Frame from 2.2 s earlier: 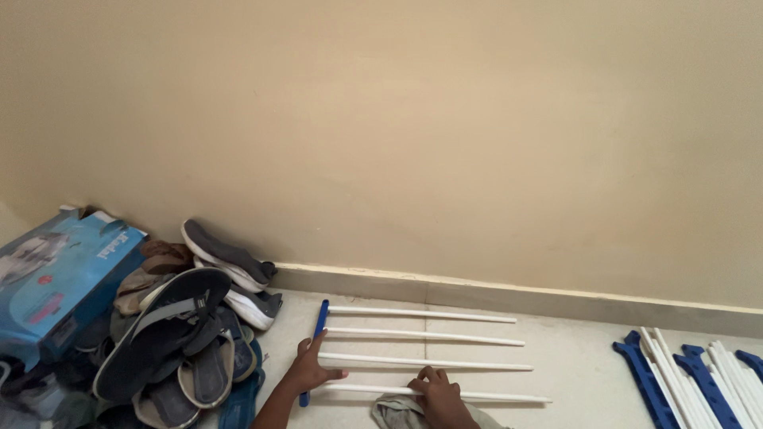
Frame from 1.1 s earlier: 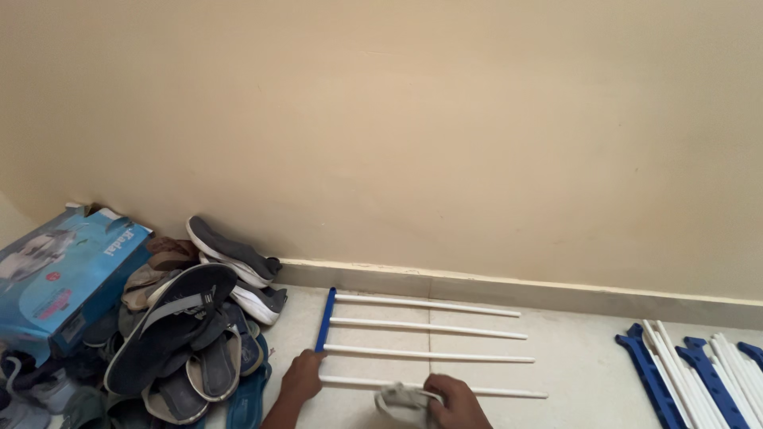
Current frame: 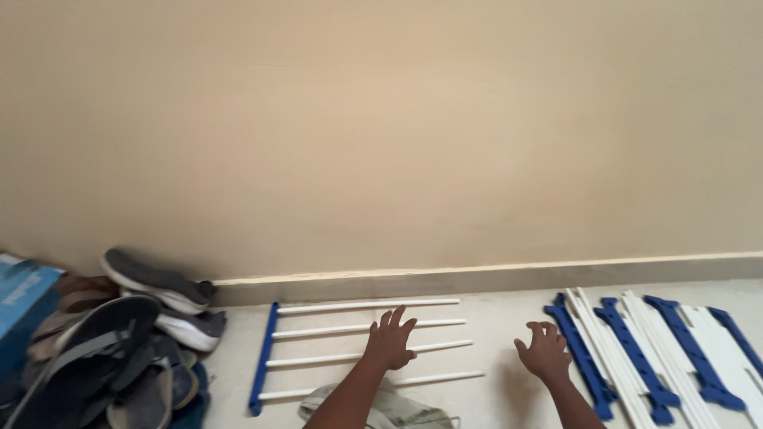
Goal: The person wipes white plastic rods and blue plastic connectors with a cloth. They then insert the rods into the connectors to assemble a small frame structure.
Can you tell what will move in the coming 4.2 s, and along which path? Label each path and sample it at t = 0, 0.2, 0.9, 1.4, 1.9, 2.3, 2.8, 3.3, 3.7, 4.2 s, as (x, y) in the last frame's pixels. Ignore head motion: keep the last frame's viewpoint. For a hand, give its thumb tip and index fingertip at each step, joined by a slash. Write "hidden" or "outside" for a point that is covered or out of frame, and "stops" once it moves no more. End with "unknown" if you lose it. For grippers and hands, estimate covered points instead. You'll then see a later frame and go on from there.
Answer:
blue plastic connector: (575, 355) (571, 345) (570, 349) (544, 348) (541, 345) (521, 347) (429, 280) (316, 294) (290, 303) (291, 291)
grey-green cloth: (387, 410) (387, 410) (387, 410) (387, 410) (387, 410) (387, 410) (387, 410) (387, 410) (349, 423) (359, 420)
left hand: (415, 357)/(413, 320) (438, 359)/(440, 323) (421, 358)/(418, 324) (418, 359)/(415, 326) (415, 360)/(412, 328) (418, 359)/(411, 328) (399, 290)/(397, 294) (326, 297)/(327, 292) (301, 299)/(301, 294) (297, 294)/(294, 277)
right hand: (516, 343)/(529, 324) (551, 362)/(570, 345) (559, 382)/(570, 358) (555, 391)/(558, 357) (549, 377)/(551, 358) (516, 374)/(525, 363) (419, 313)/(420, 307) (361, 366)/(370, 353) outside/(380, 427) (388, 405)/(390, 408)

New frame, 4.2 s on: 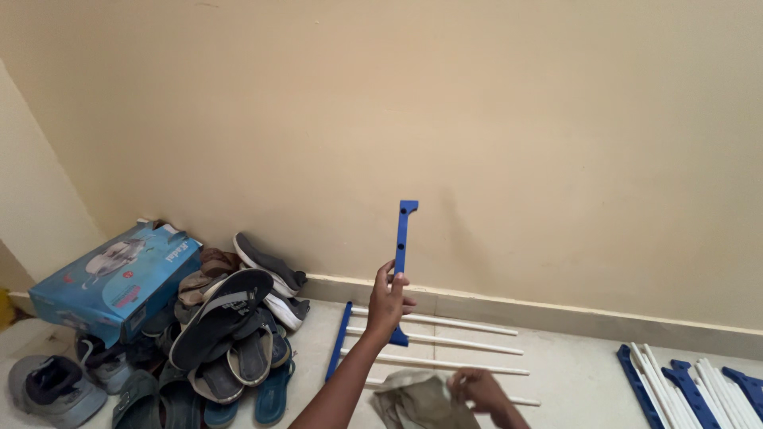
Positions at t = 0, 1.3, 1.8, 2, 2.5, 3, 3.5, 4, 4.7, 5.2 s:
blue plastic connector: (399, 269) (417, 274) (416, 279) (419, 282) (417, 290) (415, 291) (417, 296) (417, 295) (420, 297) (424, 303)
grey-green cloth: (420, 402) (440, 332) (443, 338) (448, 326) (443, 351) (436, 367) (446, 337) (438, 357) (441, 361) (455, 338)
left hand: (401, 273)/(396, 263) (413, 277)/(416, 255) (410, 279)/(415, 261) (413, 280)/(419, 261) (409, 291)/(414, 273) (406, 291)/(414, 272) (409, 295)/(416, 276) (409, 295)/(415, 275) (414, 298)/(419, 278) (419, 301)/(425, 283)
right hand: (452, 383)/(453, 387) (433, 237)/(439, 234) (435, 242)/(432, 238) (438, 218)/(447, 201) (435, 265)/(433, 254) (424, 284)/(428, 276) (446, 224)/(451, 218) (440, 275)/(435, 263) (439, 300)/(432, 289) (457, 264)/(452, 254)

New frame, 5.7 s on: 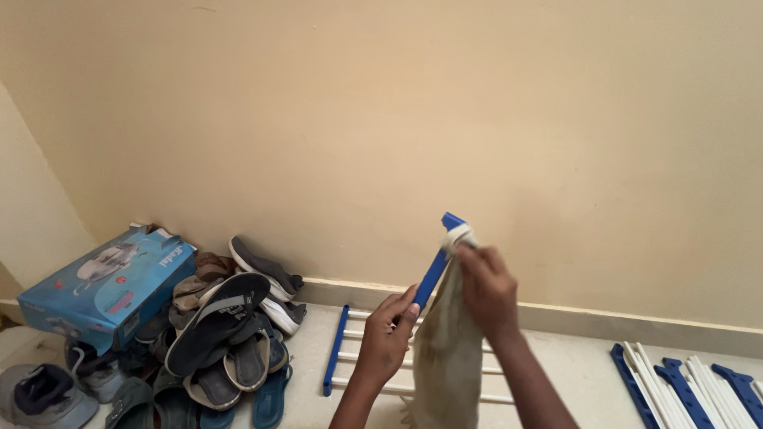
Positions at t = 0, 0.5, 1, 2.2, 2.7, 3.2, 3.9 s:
blue plastic connector: (422, 296) (421, 290) (425, 296) (428, 304) (427, 303) (434, 304) (426, 311)
grey-green cloth: (449, 340) (438, 373) (463, 340) (471, 336) (460, 335) (458, 342) (457, 330)
left hand: (417, 304)/(418, 285) (412, 306)/(415, 293) (419, 309)/(422, 286) (423, 314)/(431, 292) stops
right hand: (464, 260)/(458, 247) (427, 319)/(421, 303) (468, 249)/(466, 236) (493, 238)/(493, 233) (476, 231)/(477, 230) (487, 236)/(480, 250) (467, 214)/(468, 211)

